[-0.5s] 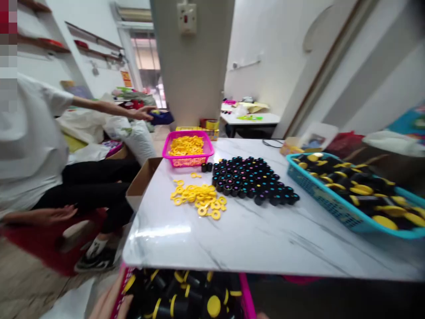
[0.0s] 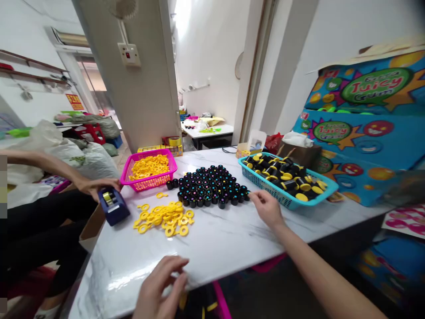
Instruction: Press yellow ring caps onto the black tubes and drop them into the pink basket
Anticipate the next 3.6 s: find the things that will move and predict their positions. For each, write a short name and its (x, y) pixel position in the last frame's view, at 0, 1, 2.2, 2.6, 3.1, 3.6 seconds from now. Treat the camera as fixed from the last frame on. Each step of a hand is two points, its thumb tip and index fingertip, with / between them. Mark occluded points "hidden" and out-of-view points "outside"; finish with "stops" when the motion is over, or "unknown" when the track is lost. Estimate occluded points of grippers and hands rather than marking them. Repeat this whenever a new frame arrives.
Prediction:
short black plastic tube: hidden (225, 206) (226, 215) (227, 218) (186, 236) (110, 258)
right hand: (250, 193)/(252, 199) (233, 188)/(232, 190) (257, 231)/(254, 227) (283, 257)/(277, 258) unknown

